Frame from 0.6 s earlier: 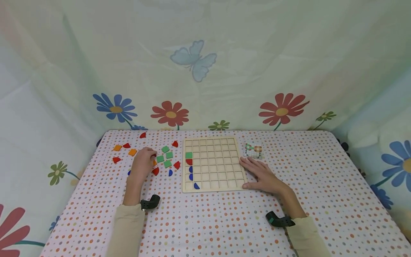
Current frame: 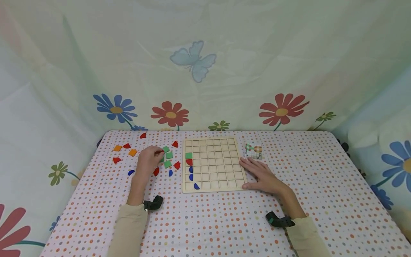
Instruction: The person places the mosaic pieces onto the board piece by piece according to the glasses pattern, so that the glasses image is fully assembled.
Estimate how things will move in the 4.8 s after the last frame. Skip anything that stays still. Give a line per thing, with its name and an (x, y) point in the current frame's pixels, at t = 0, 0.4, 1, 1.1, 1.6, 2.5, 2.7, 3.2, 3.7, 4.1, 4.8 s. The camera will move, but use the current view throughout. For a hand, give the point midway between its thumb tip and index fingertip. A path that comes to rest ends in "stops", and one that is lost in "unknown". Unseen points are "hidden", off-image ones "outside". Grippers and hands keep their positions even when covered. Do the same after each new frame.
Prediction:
red quarter-circle tile: (157, 153) (186, 148) stops
green square tile: (160, 159) (160, 159) (160, 159) (160, 159) (160, 159) (160, 159) (160, 159) (160, 160) (184, 161) (197, 161) (198, 162)
left hand: (173, 153) (199, 149) (201, 150) (200, 150) (198, 150) (167, 165) (172, 161) (172, 162) (195, 164) (207, 164) (206, 164)

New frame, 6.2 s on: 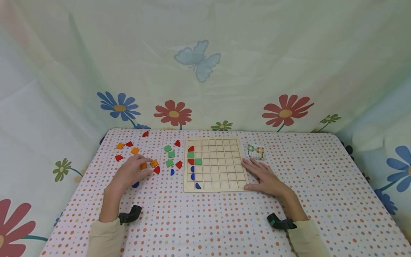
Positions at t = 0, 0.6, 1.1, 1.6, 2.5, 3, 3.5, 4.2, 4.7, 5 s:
red quarter-circle tile: (157, 170) (158, 170) (157, 170) (157, 170) (206, 159) stops
left hand: (162, 167) (166, 173) (167, 173) (167, 173) (216, 164) (216, 164) (215, 165) (194, 159) (165, 161) (174, 162)

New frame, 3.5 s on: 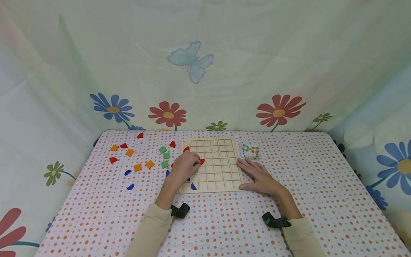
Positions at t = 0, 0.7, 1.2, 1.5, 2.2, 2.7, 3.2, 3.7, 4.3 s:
left hand: (210, 165) (189, 160) (161, 162) (169, 163) (179, 166) (177, 166) stops

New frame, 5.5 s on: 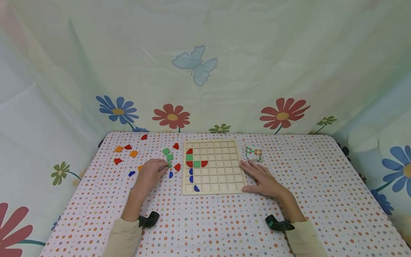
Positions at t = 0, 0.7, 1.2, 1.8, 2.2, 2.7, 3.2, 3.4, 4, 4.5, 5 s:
green square tile: (169, 165) (204, 154) (203, 156) stops
left hand: (179, 167) (213, 157) (213, 159) (212, 159) (213, 160) (213, 160) (212, 161) (215, 163) (210, 164) (192, 153) (189, 150)

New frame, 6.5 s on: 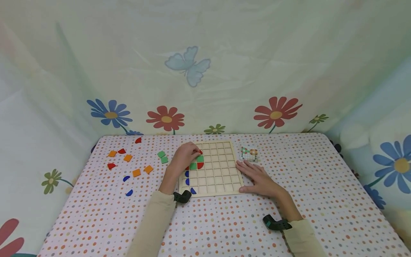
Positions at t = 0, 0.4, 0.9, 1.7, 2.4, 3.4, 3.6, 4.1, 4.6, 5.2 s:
left hand: (210, 155) (209, 155) (208, 155) (211, 157) (209, 159) (172, 158) (174, 161) (174, 162) stops

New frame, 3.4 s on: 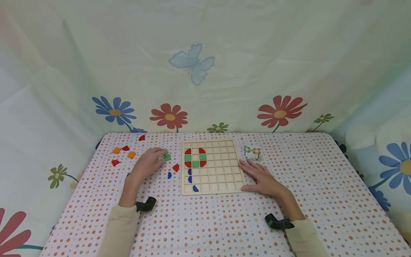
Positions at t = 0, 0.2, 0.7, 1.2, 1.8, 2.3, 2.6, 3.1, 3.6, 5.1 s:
green square tile: (168, 157) (168, 157) (168, 157) (167, 158) (169, 159) (172, 156) (174, 156) (174, 155) (189, 151) (195, 151)
left hand: (175, 156) (177, 158) (177, 160) (177, 161) (178, 163) (182, 160) (184, 160) (183, 159) (198, 155) (204, 154)

